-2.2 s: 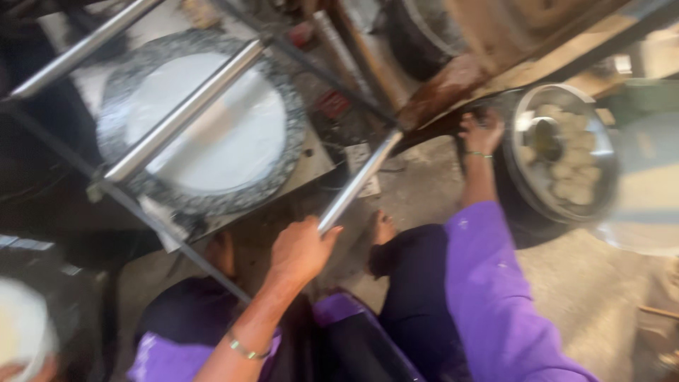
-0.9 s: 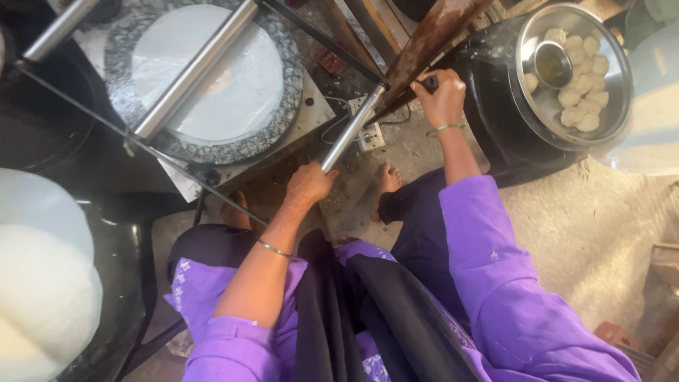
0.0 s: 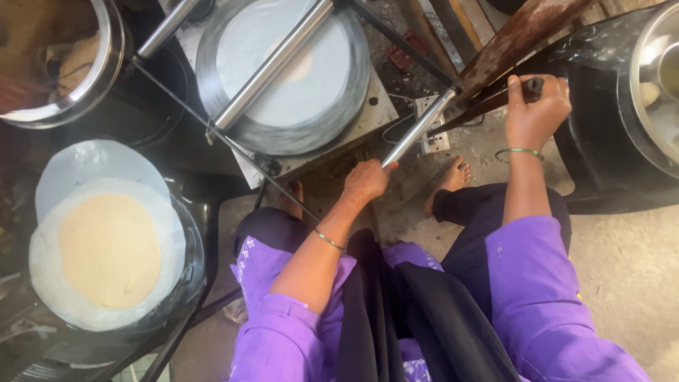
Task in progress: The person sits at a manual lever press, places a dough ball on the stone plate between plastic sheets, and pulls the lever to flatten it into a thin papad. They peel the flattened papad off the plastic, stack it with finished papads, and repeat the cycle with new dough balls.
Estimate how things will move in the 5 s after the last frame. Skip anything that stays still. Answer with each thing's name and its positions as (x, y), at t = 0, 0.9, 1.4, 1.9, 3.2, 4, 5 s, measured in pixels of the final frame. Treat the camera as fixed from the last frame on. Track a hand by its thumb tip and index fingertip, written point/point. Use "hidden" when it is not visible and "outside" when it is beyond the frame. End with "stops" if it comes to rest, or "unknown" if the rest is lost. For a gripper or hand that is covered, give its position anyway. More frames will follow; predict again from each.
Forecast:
press lever frame with steel roller: (276, 68) (277, 67) (275, 71) (275, 69) (280, 59) (281, 60) (279, 50)
left hand: (397, 164)/(380, 174) (392, 168)/(380, 176) (389, 168)/(373, 180) (392, 168)/(377, 177) (355, 134)/(341, 149) (281, 182)/(274, 178) (255, 158)/(255, 152)
right hand: (513, 84)/(523, 83) (514, 80)/(526, 74) (514, 81)/(529, 77) (508, 78)/(525, 73) (570, 23)/(587, 20) (391, 122)/(388, 128) (402, 115)/(401, 116)

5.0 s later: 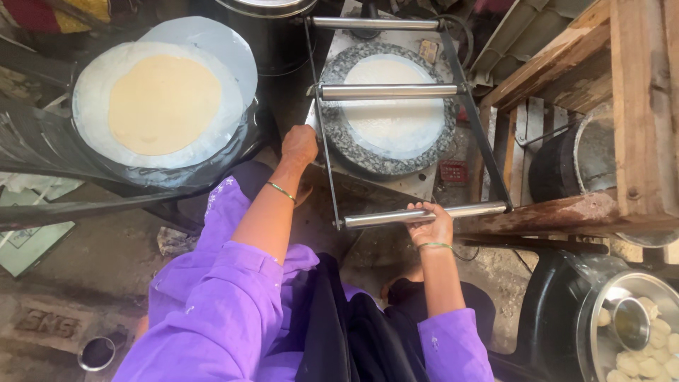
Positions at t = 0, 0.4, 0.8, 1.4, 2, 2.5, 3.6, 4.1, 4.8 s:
round translucent plastic sheet: (390, 104) (390, 104) (390, 104) (390, 104) (382, 98) (384, 96) (416, 117) (410, 130) (385, 132)
dough papad on round plastic sheet: (390, 104) (390, 104) (390, 104) (390, 104) (382, 100) (385, 100) (436, 151) (495, 171) (450, 89)
left hand: (310, 141)/(312, 138) (312, 138)/(314, 136) (313, 138)/(314, 136) (361, 137)/(364, 135) (363, 136)/(366, 132) (368, 138)/(370, 133) (398, 122)/(403, 133) (374, 109)/(377, 119) (373, 123)/(377, 122)
right hand: (427, 203)/(425, 204) (432, 203)/(429, 204) (432, 205)/(428, 204) (455, 165)/(454, 165) (430, 118)/(428, 126) (418, 132)/(417, 131) (470, 170)/(465, 163) (576, 181)/(576, 168) unknown

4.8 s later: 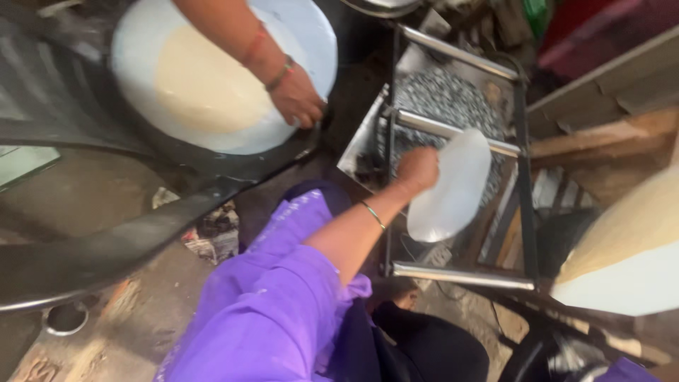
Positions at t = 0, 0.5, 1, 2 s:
round translucent plastic sheet: (450, 186) (440, 211) (444, 212) (492, 185)
dough papad on round plastic sheet: (560, 194) (578, 106) (510, 70) (222, 81)
left hand: (431, 164)/(434, 163) (434, 172)/(436, 171) (450, 167)/(454, 161) (451, 158)/(448, 161)

